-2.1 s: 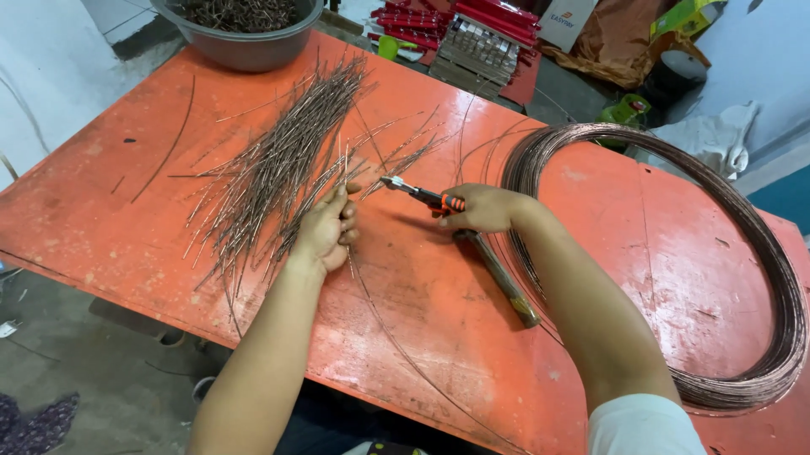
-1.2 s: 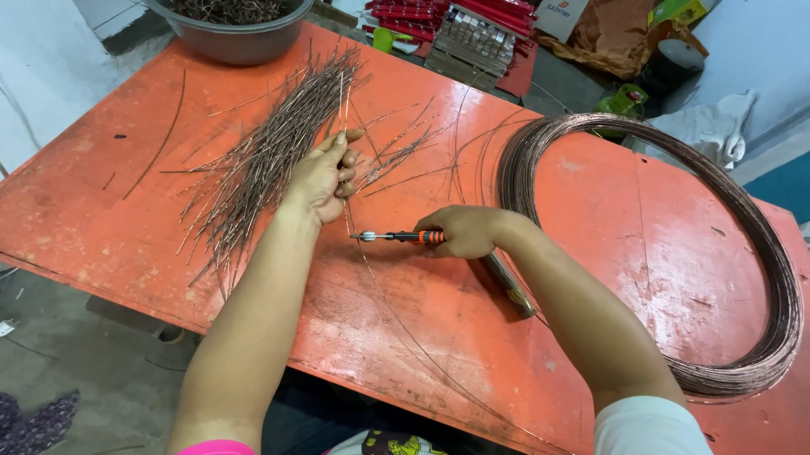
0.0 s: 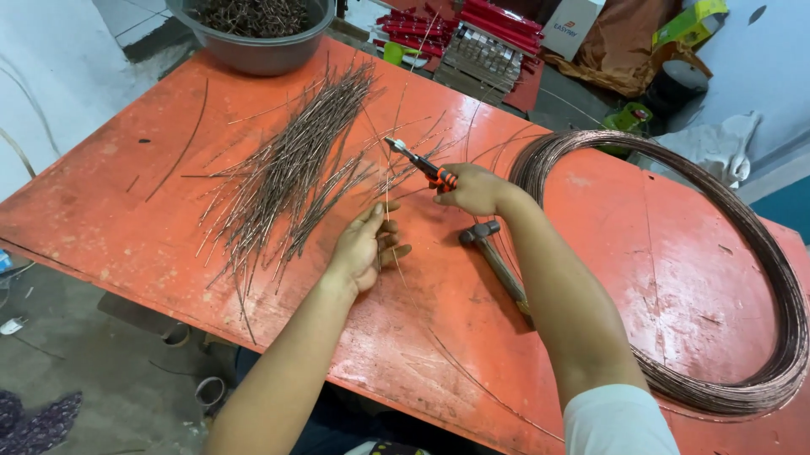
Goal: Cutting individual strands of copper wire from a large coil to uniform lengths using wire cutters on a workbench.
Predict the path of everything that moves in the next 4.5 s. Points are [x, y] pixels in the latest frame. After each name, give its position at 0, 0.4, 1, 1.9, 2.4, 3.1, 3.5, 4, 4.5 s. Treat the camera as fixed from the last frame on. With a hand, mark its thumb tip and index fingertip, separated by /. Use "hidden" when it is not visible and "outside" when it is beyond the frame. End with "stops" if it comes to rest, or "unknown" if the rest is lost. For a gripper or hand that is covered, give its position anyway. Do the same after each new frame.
orange and black wire cutters: [423, 164] [421, 178] [417, 183] [419, 191] [412, 214] [412, 248] stops
short straight copper wire piece: [389, 227] [377, 238] [376, 240] [354, 223] [336, 202] [347, 175] [352, 178] stops
long copper wire strand: [449, 356] [422, 356] [413, 355] [414, 348] [412, 334] [419, 337] [419, 341] stops
left hand: [380, 205]/[395, 204] [375, 209]/[391, 208] [374, 212]/[386, 217] [350, 202]/[363, 200] [331, 181]/[343, 174] [342, 159]/[357, 151] [350, 160]/[363, 151] [354, 163]/[367, 154] [356, 163]/[368, 155]
right hand: [436, 201]/[435, 186] [436, 211]/[436, 200] [430, 213]/[430, 201] [430, 218]/[430, 206] [431, 238]/[419, 219] [442, 258]/[427, 242] [439, 264]/[424, 246] [436, 270]/[422, 252] [439, 271]/[425, 252]

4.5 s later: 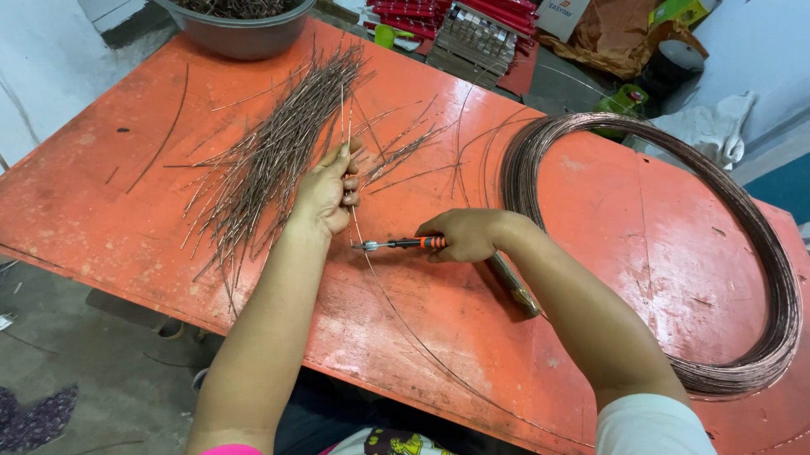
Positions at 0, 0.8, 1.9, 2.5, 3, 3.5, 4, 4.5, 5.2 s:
orange and black wire cutters: [401, 243] [409, 197] [408, 176] [415, 201] [412, 234] [408, 236] [410, 225] [419, 150] [421, 164]
short straight copper wire piece: [346, 167] [346, 204] [369, 236] [335, 193] [340, 159] [344, 161] [333, 159] [380, 212] [376, 227]
long copper wire strand: [411, 332] [422, 327] [418, 339] [411, 327] [421, 326] [422, 327] [437, 320] [445, 302] [423, 331]
left hand: [343, 150]/[356, 141] [345, 184]/[352, 175] [367, 215]/[379, 209] [331, 174]/[343, 165] [337, 143]/[350, 136] [342, 144]/[356, 138] [330, 140]/[341, 132] [381, 192]/[393, 190] [375, 204]/[389, 202]
right hand: [431, 259]/[416, 240] [431, 228]/[421, 201] [422, 203]/[419, 186] [435, 226]/[426, 208] [437, 254]/[424, 238] [432, 256]/[419, 241] [440, 246]/[428, 223] [435, 185]/[433, 167] [439, 196]/[435, 183]

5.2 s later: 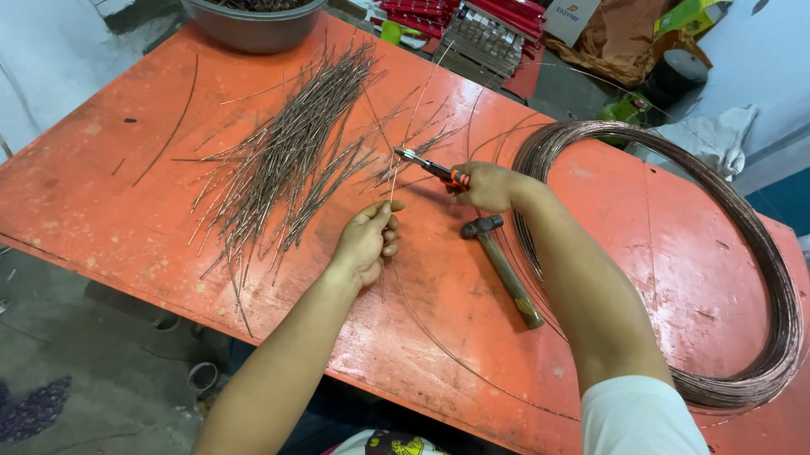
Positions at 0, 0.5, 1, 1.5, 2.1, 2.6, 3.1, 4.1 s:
orange and black wire cutters: [433, 168] [437, 176] [440, 177] [432, 214] [414, 242] [410, 246] [411, 244] [415, 241]
short straight copper wire piece: [386, 230] [385, 235] [387, 233] [343, 190] [336, 181] [340, 184] [343, 182] [353, 174]
long copper wire strand: [430, 336] [430, 346] [431, 347] [434, 321] [435, 312] [433, 314] [436, 318] [441, 322]
left hand: [386, 207]/[401, 205] [388, 210]/[402, 209] [389, 208]/[401, 208] [337, 177]/[350, 170] [330, 168]/[344, 160] [332, 170]/[347, 163] [337, 169]/[351, 162] [350, 162]/[365, 155]
right hand: [451, 201]/[446, 187] [448, 208]/[450, 186] [453, 209]/[460, 205] [457, 238]/[446, 214] [441, 259]/[433, 244] [441, 264]/[431, 246] [441, 257]/[433, 238] [456, 257]/[443, 236]

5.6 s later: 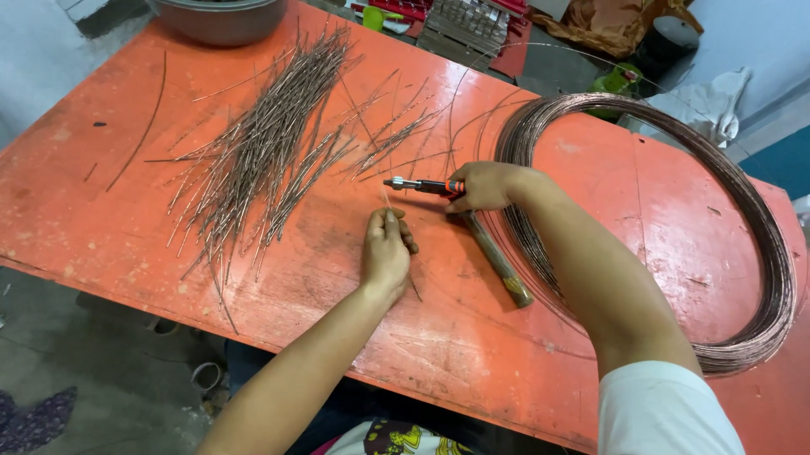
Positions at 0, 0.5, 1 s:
orange and black wire cutters: [427, 187] [431, 204] [447, 215]
short straight copper wire piece: [401, 240] [357, 196] [339, 182]
long copper wire strand: [449, 276] [438, 268] [433, 266]
left hand: [389, 215]/[403, 215] [351, 193]/[363, 189] [329, 172]/[339, 166]
right hand: [449, 212]/[452, 200] [453, 227]/[451, 199] [467, 237]/[465, 216]

